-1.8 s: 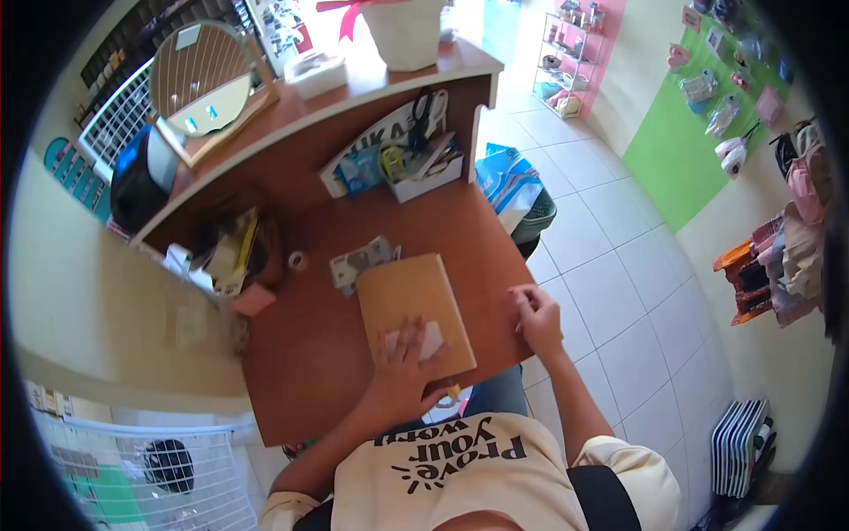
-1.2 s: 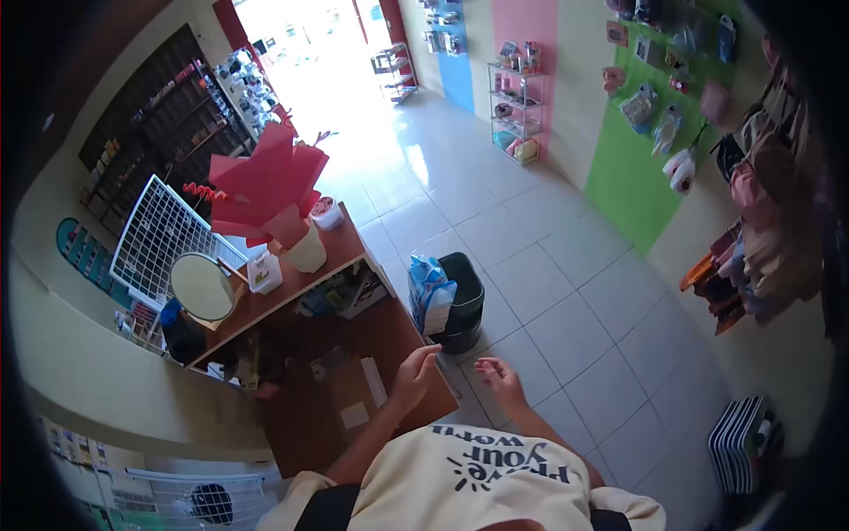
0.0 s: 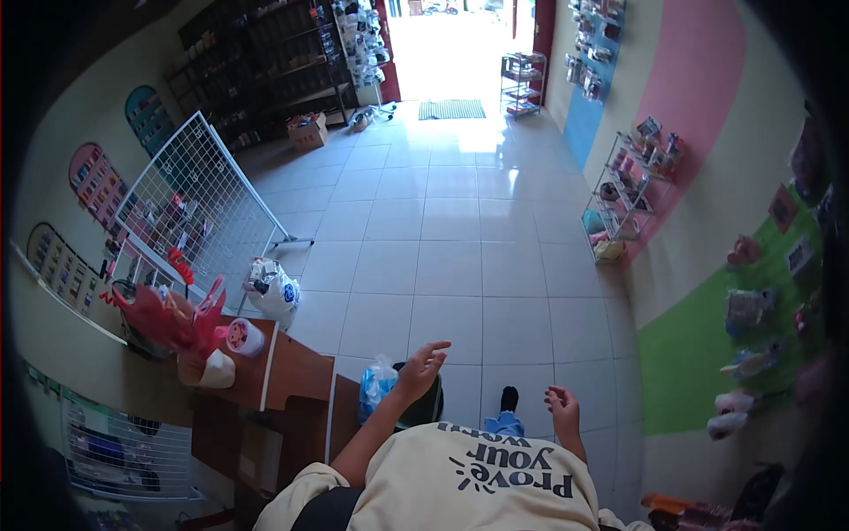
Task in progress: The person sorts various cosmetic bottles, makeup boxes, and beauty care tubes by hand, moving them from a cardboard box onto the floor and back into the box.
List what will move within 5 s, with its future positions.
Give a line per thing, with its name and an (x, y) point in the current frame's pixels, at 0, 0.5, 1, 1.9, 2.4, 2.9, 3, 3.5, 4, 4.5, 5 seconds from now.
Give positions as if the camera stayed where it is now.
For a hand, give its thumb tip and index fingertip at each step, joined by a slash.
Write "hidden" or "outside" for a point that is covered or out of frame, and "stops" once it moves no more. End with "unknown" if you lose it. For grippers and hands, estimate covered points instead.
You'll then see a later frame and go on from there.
left hand: (443, 355)/(447, 346) (415, 263)/(410, 259) (362, 168)/(357, 168) (297, 150)/(291, 151) (282, 108)/(279, 108) (260, 110)/(257, 111) (255, 115)/(253, 116) (244, 103)/(244, 104) (268, 109)/(270, 112) stops
right hand: (552, 393)/(549, 390) (520, 208)/(517, 210) (427, 145)/(425, 148) (327, 105)/(325, 107) (327, 92)/(327, 95) (286, 90)/(286, 92) (274, 95)/(274, 97) (272, 96)/(272, 98) (298, 126)/(298, 127) (291, 112)/(291, 114) (278, 117)/(279, 120)

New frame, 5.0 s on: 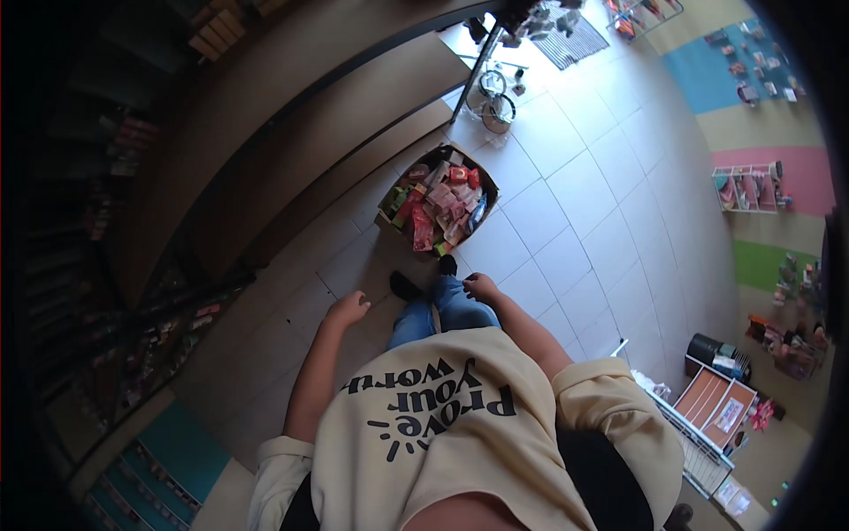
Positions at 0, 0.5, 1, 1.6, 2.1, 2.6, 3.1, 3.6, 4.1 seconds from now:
pink blister packs: (422, 226) (422, 226) (422, 226) (420, 222) (421, 225) (406, 236) (278, 140) (235, 104) (246, 99)
blue blister pack: (478, 212) (478, 212) (478, 212) (478, 215) (486, 221) (482, 240) (352, 114) (354, 194) (354, 194)
left hand: (369, 303)/(362, 295) (389, 302)/(385, 298) (400, 289)/(389, 282) (427, 233)/(399, 213) (428, 237)/(412, 228) (412, 243)/(400, 241) (289, 145)/(271, 140) (245, 108)/(201, 109) (251, 145)/(216, 128)
right hand: (460, 282)/(461, 283) (483, 271)/(484, 275) (475, 262)/(479, 264) (469, 215)/(486, 209) (480, 214)/(492, 209) (475, 226)/(489, 220) (362, 115)/(366, 77) (273, 83)/(264, 74) (481, 226)/(485, 219)

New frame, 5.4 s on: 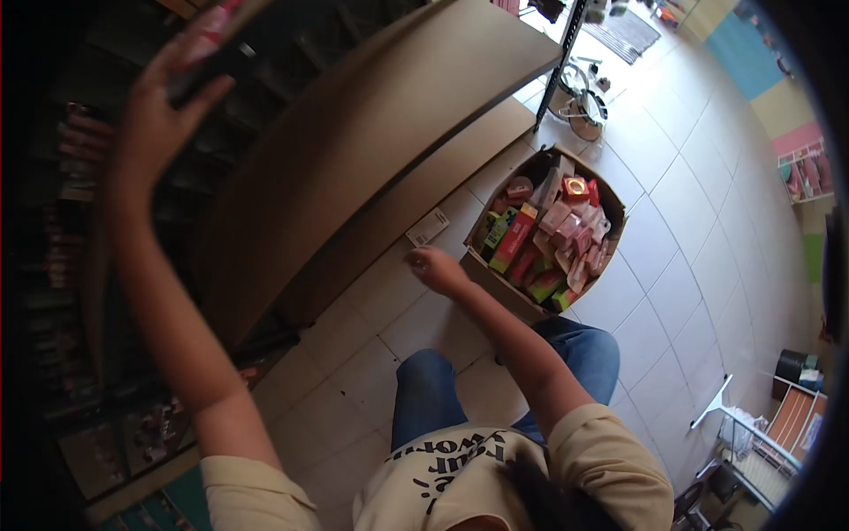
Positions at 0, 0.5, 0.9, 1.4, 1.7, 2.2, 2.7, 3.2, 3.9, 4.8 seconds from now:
pink blister packs: (206, 37) (332, 143) (419, 223) (480, 284) (626, 352) (613, 273) (600, 274) stops
blue blister pack: (427, 227) (433, 238) (435, 243) (491, 318) (641, 322) (620, 284) (617, 271) stops
small pink square box: hidden hidden hidden (584, 241) (584, 241) (584, 241) (584, 241) (584, 241) (598, 243) (610, 234)
small pink square box: hidden hidden hidden hidden hidden hidden hidden hidden (552, 225) (588, 298)

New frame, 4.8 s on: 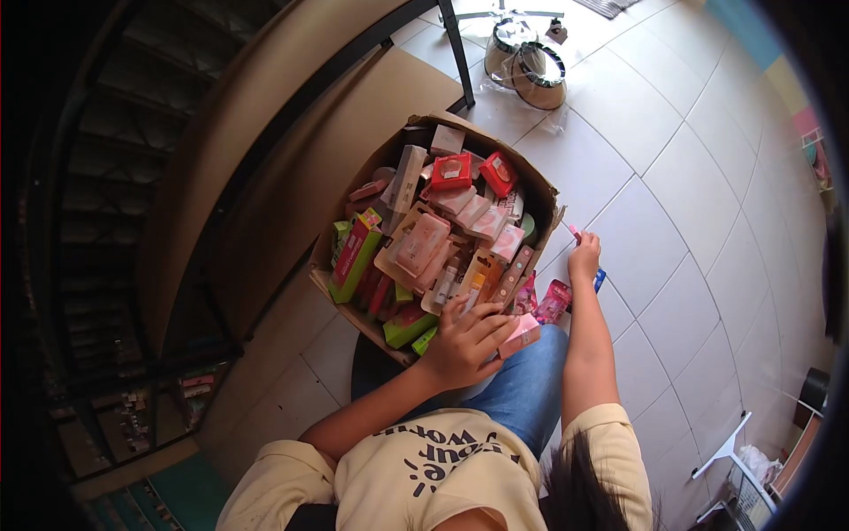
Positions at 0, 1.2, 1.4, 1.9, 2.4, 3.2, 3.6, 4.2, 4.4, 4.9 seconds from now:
small pink square box: (576, 235) (561, 248) stops
small pink square box: (519, 335) (582, 249) stops
small pink square box: (367, 192) (367, 192) (367, 192) (362, 194) (418, 225) (592, 284) (590, 269) stops
long pale cosmetic boxes: (406, 179) (406, 179) (406, 179) (406, 179) (406, 179) (406, 179) (404, 175) (389, 168) (398, 160) (336, 152)
bunch of pale pink boxes: (480, 218) (480, 218) (480, 218) (480, 218) (480, 218) (480, 218) (480, 218) (480, 218) (480, 218) (447, 194)
left hand: (499, 358)/(514, 323) (380, 244)/(378, 217) (339, 213)/(332, 187) (346, 210)/(361, 182) (392, 245)/(394, 216) (392, 218)/(376, 189) (410, 202)/(380, 175) (398, 198)/(380, 165) (402, 189)/(384, 162) (348, 159)/(328, 148)
right hand: (579, 244)/(582, 234) (538, 283)/(544, 285) (547, 275)/(558, 275) (547, 284)/(574, 271) (542, 267)/(534, 250) (603, 280)/(599, 277) (600, 277)/(609, 277) (513, 231)/(533, 198) (468, 240)/(496, 188) (438, 212)/(445, 178)

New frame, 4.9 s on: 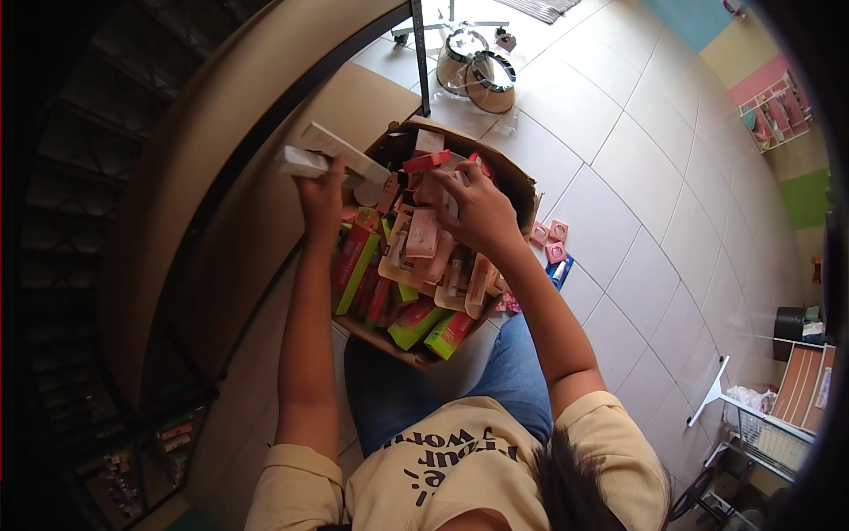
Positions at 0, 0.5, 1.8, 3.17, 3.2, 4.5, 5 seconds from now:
long pale cosmetic boxes: (332, 155) (241, 287) (341, 351) (341, 351) (341, 351) (341, 351) hidden
bunch of pale pink boxes: (444, 190) (462, 196) (439, 219) (545, 218) stops
pink rectangular boxes: (421, 236) (421, 236) (421, 236) (417, 242) (414, 241) (551, 289) (589, 285)
left hand: (343, 162)/(318, 153) (242, 291)/(234, 276) (310, 313)/(285, 306) (410, 266)/(404, 244) (405, 267)/(398, 246) (534, 310)/(529, 275) (481, 256)/(487, 234)
right hand: (439, 207)/(442, 175) (461, 196)/(461, 172) (432, 246)/(436, 210) (550, 247)/(552, 237) (546, 252)/(546, 243) (567, 289)/(547, 277) (576, 273)/(585, 270)

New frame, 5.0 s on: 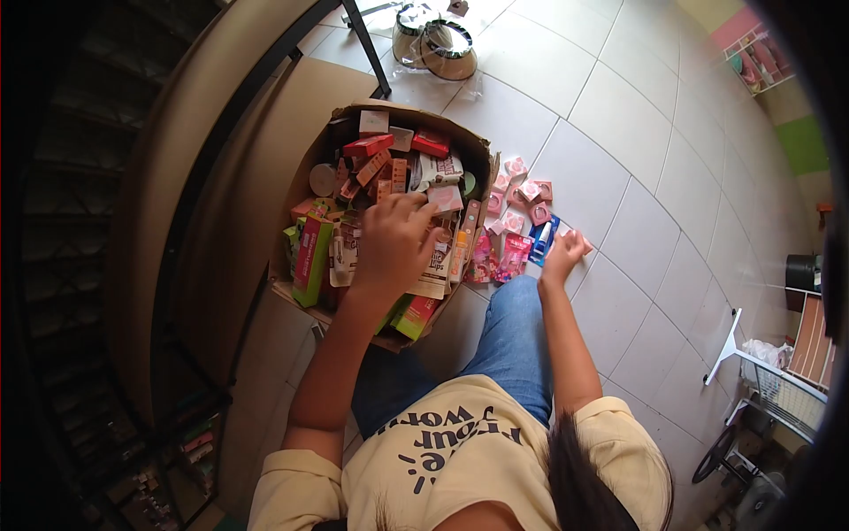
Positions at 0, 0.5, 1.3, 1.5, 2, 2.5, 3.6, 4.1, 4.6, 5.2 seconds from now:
pale pink square box: (444, 199) (375, 201) (538, 242) (520, 203) (514, 206) (514, 216) stops
brown and white wipes packet: (436, 170) (436, 173) (592, 192) (589, 192) (588, 188) (591, 191) (578, 192) stops
orange lip balm cards: (435, 265) (435, 265) (435, 265) (435, 265) (435, 265) (435, 265) (435, 265) (396, 240) (408, 204) (380, 274)
beige lip balm card: (345, 255) (345, 255) (345, 255) (345, 255) (345, 255) (345, 255) (345, 255) (345, 258) (375, 263) (374, 310)
left hand: (428, 229)/(430, 205) (371, 218)/(367, 202) (547, 246)/(548, 235) (534, 208)/(537, 198) (529, 219)/(535, 197) (537, 236)/(543, 213) (315, 293)/(315, 276) (345, 298)/(341, 270) (370, 305)/(376, 282) (389, 328)/(383, 310)
right hand: (557, 233)/(569, 229) (458, 181)/(447, 162) (590, 209)/(590, 197) (586, 225)/(590, 212) (574, 202)/(586, 191) (587, 197)/(584, 193) (430, 195)/(444, 190) (386, 280)/(420, 207) (412, 238)/(411, 181) (399, 316)/(386, 253)

